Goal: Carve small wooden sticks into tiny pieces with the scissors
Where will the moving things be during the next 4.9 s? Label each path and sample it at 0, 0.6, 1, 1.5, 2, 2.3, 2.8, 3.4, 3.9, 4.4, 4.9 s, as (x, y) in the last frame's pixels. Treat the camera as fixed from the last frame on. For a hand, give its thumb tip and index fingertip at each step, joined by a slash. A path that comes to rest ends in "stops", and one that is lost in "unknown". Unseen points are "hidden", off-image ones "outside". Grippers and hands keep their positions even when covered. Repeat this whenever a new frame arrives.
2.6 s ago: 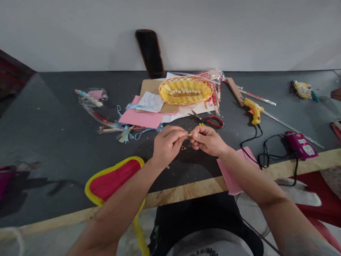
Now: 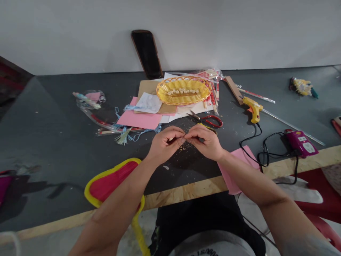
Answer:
small wooden stick: (184, 137) (164, 131) (161, 131) (160, 132) (160, 132) (159, 131) (161, 132) (163, 132) (162, 131) (161, 132) (159, 133)
scissors with dark red and yellow handles: (204, 121) (201, 121) (193, 127) (188, 133) (188, 133) (187, 133) (188, 133) (188, 134) (192, 128) (188, 134) (186, 135)
left hand: (186, 139)/(186, 140) (175, 128)/(175, 127) (173, 126)/(170, 126) (173, 129)/(173, 127) (174, 128)/(173, 127) (174, 128)/(172, 129) (173, 128)/(174, 129) (174, 127)/(174, 130) (174, 126)/(173, 128) (176, 128)/(173, 128) (174, 129)/(173, 129)
right hand: (187, 138)/(183, 141) (204, 127)/(202, 120) (194, 132)/(193, 116) (190, 139)/(184, 126) (191, 137)/(183, 127) (190, 137)/(182, 129) (188, 141)/(184, 127) (191, 139)/(183, 129) (190, 137)/(188, 124) (188, 141)/(182, 129) (185, 143)/(181, 130)

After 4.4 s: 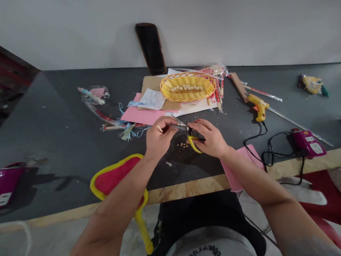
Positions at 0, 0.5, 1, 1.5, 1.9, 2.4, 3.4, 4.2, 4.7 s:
small wooden stick: (165, 129) (163, 129) (175, 132) (180, 138) (173, 123) (172, 121) (169, 127) stops
scissors with dark red and yellow handles: (192, 131) (190, 132) (198, 123) (200, 119) (206, 116) (194, 129) stops
left hand: (180, 125)/(177, 125) (177, 126)/(177, 126) (181, 131)/(182, 132) (176, 138)/(184, 140) (180, 129)/(177, 121) (175, 121)/(177, 121) (180, 125)/(176, 130) (180, 125)/(180, 126) (180, 125)/(180, 128)
right hand: (191, 138)/(186, 125) (189, 140)/(184, 127) (194, 130)/(194, 118) (196, 125)/(197, 115) (199, 120)/(202, 111) (191, 136)/(189, 123) (190, 138)/(186, 126) stops

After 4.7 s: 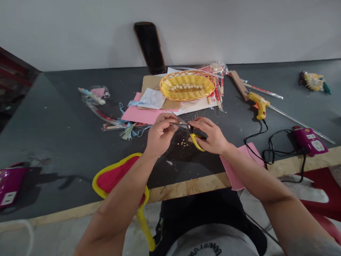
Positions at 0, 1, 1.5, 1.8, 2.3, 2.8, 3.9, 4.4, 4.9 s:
scissors with dark red and yellow handles: (193, 129) (194, 127) (193, 130) (194, 123) (231, 101) (252, 100) stops
large scissors with orange-red and yellow handles: hidden hidden hidden (247, 119) (247, 119) (243, 118) (197, 126) (198, 129) (198, 131)
left hand: (180, 124)/(180, 127) (179, 124)/(180, 125) (178, 125)/(178, 124) (176, 121)/(174, 121) (177, 122)/(177, 122) (178, 123)/(180, 122) (173, 120)/(174, 119) (182, 127)/(182, 125) (182, 128)/(183, 129)
right hand: (191, 138)/(187, 124) (192, 134)/(190, 121) (191, 137)/(188, 125) (194, 130)/(191, 118) (231, 106)/(227, 99) (245, 119)/(247, 113) (192, 139)/(194, 115) (190, 142)/(192, 119) (189, 147)/(191, 122)

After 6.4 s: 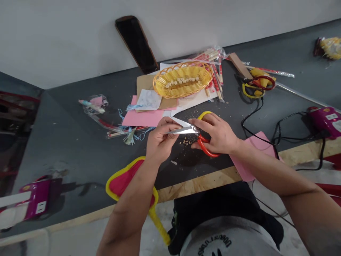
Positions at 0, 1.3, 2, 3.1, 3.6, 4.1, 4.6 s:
right hand: (190, 148)/(188, 122) (192, 155)/(187, 124) (192, 144)/(189, 122) (189, 146)/(189, 123) stops

